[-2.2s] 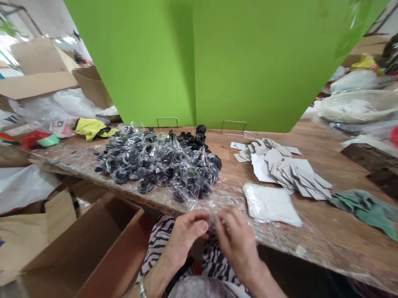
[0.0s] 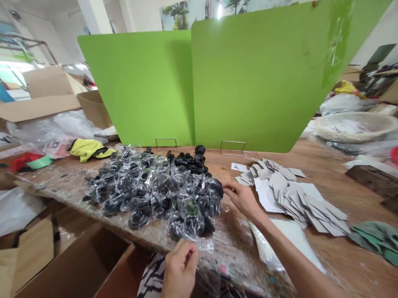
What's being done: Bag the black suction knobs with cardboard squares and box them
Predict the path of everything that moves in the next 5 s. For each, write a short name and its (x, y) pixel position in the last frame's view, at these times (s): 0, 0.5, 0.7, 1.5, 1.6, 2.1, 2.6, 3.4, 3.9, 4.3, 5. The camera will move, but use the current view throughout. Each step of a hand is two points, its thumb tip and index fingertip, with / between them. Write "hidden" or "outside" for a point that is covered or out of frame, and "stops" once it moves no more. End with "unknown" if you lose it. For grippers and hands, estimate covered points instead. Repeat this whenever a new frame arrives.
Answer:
clear plastic bag: (204, 265) (218, 285) (215, 290) outside outside (225, 275) (228, 271) (190, 220) hidden hidden hidden
black suction knob: hidden hidden (219, 182) (230, 289) (228, 283) (227, 265) (227, 267) hidden hidden hidden hidden
clear plastic bag: hidden hidden hidden hidden hidden hidden hidden hidden (273, 237) (259, 245) (218, 291)
left hand: (196, 249)/(198, 263) (207, 255)/(209, 265) (204, 260)/(208, 269) (210, 265)/(219, 271) (209, 266)/(220, 270) (217, 264)/(221, 270) (213, 257)/(217, 264) (191, 193)/(195, 197) (271, 281)/(274, 259) (260, 281)/(268, 270) (211, 264)/(215, 271)
right hand: (224, 193)/(219, 195) (221, 187)/(219, 184) (217, 184)/(214, 182) (233, 284)/(227, 276) (232, 276)/(229, 268) (227, 269)/(230, 261) (241, 266)/(252, 284) (273, 234)/(269, 233) (277, 225)/(274, 230) (266, 230)/(266, 238) (232, 257)/(228, 269)

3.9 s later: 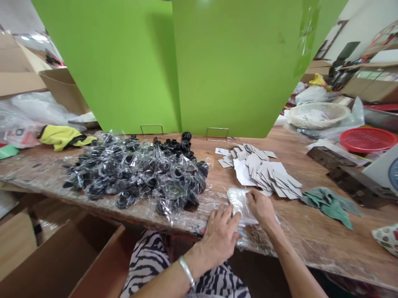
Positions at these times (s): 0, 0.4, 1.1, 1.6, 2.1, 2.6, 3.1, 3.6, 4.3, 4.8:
clear plastic bag: (244, 204) (230, 207) (196, 242) (201, 231) (207, 238) (202, 241) (164, 267) (180, 255) (181, 253) (179, 224)
left hand: (238, 232)/(242, 217) (230, 233)/(237, 226) (191, 226)/(195, 230) (188, 236)/(186, 241) (201, 232)/(193, 240) (198, 234)/(200, 240) (162, 244)/(159, 255) (177, 231)/(176, 239) (179, 225)/(181, 225) (173, 222)/(175, 226)
right hand: (248, 194)/(245, 199) (234, 193)/(235, 200) (208, 217)/(205, 227) (217, 216)/(222, 224) (206, 233)/(215, 244) (203, 266)/(203, 262) (178, 203)/(168, 191) (218, 176)/(215, 175) (186, 256)/(186, 251) (190, 223)/(181, 227)

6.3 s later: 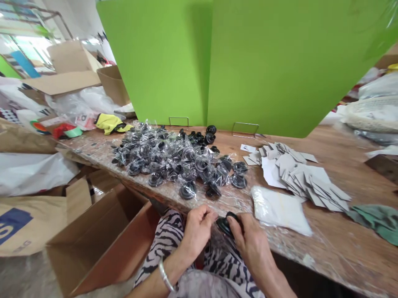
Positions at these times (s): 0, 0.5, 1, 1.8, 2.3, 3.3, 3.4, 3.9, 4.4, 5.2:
clear plastic bag: (219, 232) (221, 231) (223, 225) (217, 226) (220, 223) (220, 225) (221, 223) (224, 232) (224, 224) (233, 224)
black suction knob: (229, 225) (230, 227) (228, 218) (226, 232) (235, 234) (238, 226) (246, 234) (234, 230) (226, 221) (233, 224)
left hand: (216, 212)/(215, 223) (221, 211)/(218, 220) (222, 217)/(218, 226) (218, 210)/(216, 218) (220, 213)/(217, 215) (216, 215)/(221, 212) (218, 215)/(221, 212) (223, 222)/(222, 227) (219, 222)/(219, 230) (221, 208)/(223, 218)
right hand: (230, 217)/(232, 223) (230, 225)/(230, 222) (222, 219)/(229, 216) (224, 228)/(224, 222) (238, 228)/(232, 224) (244, 230)/(239, 219) (253, 235)/(241, 223) (235, 227)/(236, 219) (230, 231)/(225, 218) (244, 213)/(242, 216)

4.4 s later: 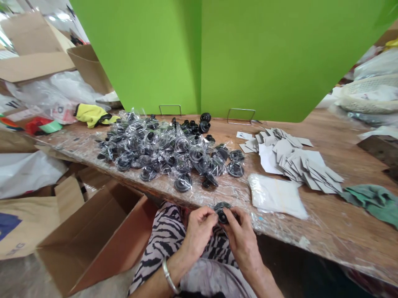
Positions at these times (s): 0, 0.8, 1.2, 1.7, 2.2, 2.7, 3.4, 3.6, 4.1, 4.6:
clear plastic bag: (221, 215) (230, 217) (196, 135) hidden hidden hidden hidden hidden hidden hidden
black suction knob: (223, 213) (231, 216) hidden hidden hidden hidden hidden hidden hidden hidden
clear plastic bag: hidden hidden hidden (265, 188) (251, 199) (217, 217) (214, 216) (214, 213) (209, 229) (198, 227)
left hand: (216, 214)/(216, 222) (217, 200)/(220, 210) (195, 135)/(196, 140) (205, 151)/(205, 146) (238, 208)/(237, 195) (208, 195)/(209, 197) (207, 212)/(205, 221) (201, 218)/(211, 207) (202, 210)/(204, 218) (197, 204)/(197, 211)
right hand: (227, 222)/(222, 209) (242, 205)/(240, 207) (268, 193)/(263, 193) (270, 183)/(266, 187) (254, 183)/(251, 190) (230, 208)/(223, 206) (215, 216)/(229, 221) (213, 215)/(227, 220) (214, 226)/(214, 216) (211, 229)/(208, 233)

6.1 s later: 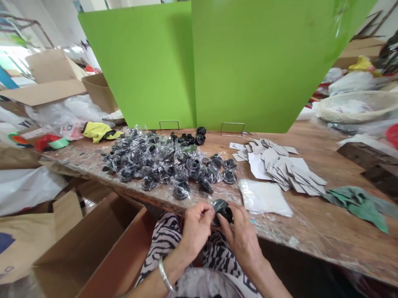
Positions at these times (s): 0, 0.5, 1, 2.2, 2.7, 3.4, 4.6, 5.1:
clear plastic bag: (216, 217) (216, 209) (225, 195) hidden hidden hidden hidden hidden
black suction knob: (223, 211) (216, 206) (227, 193) hidden hidden hidden hidden hidden
clear plastic bag: hidden hidden hidden (254, 193) (221, 199) (206, 218) (207, 211) (205, 204)
left hand: (214, 209)/(216, 215) (215, 210)/(218, 220) (217, 190)/(220, 195) (214, 214)/(218, 219) (217, 210)/(215, 192) (195, 200)/(196, 199) (198, 210)/(199, 210) (195, 203)/(197, 206)
right hand: (222, 215)/(224, 205) (224, 213)/(221, 213) (236, 183)/(238, 192) (253, 183)/(256, 187) (220, 194)/(223, 199) (218, 203)/(218, 203) (214, 211)/(221, 214) (202, 136)/(203, 136)

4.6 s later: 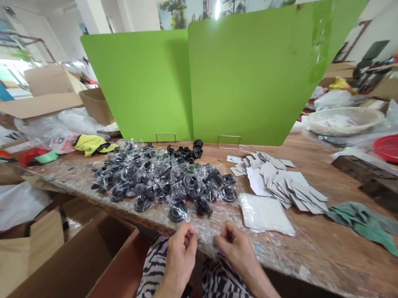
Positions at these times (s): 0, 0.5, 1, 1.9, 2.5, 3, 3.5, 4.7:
clear plastic bag: (207, 238) (204, 228) (205, 237) (207, 261) (208, 242) (211, 250) (211, 262) (212, 269)
black suction knob: (197, 152) (195, 150) (206, 153) (217, 235) (221, 225) (227, 224) (227, 223) (221, 261)
black suction knob: hidden hidden (201, 153) (211, 231) (209, 230) (213, 221) stops
left hand: (197, 237)/(198, 237) (193, 226)/(195, 231) unknown
right hand: (215, 238)/(223, 242) (199, 150)/(200, 150) (207, 151)/(210, 155) (216, 234)/(215, 219) (214, 225)/(219, 207) (226, 226)/(231, 209) (233, 224)/(229, 218) (227, 257)/(223, 250)

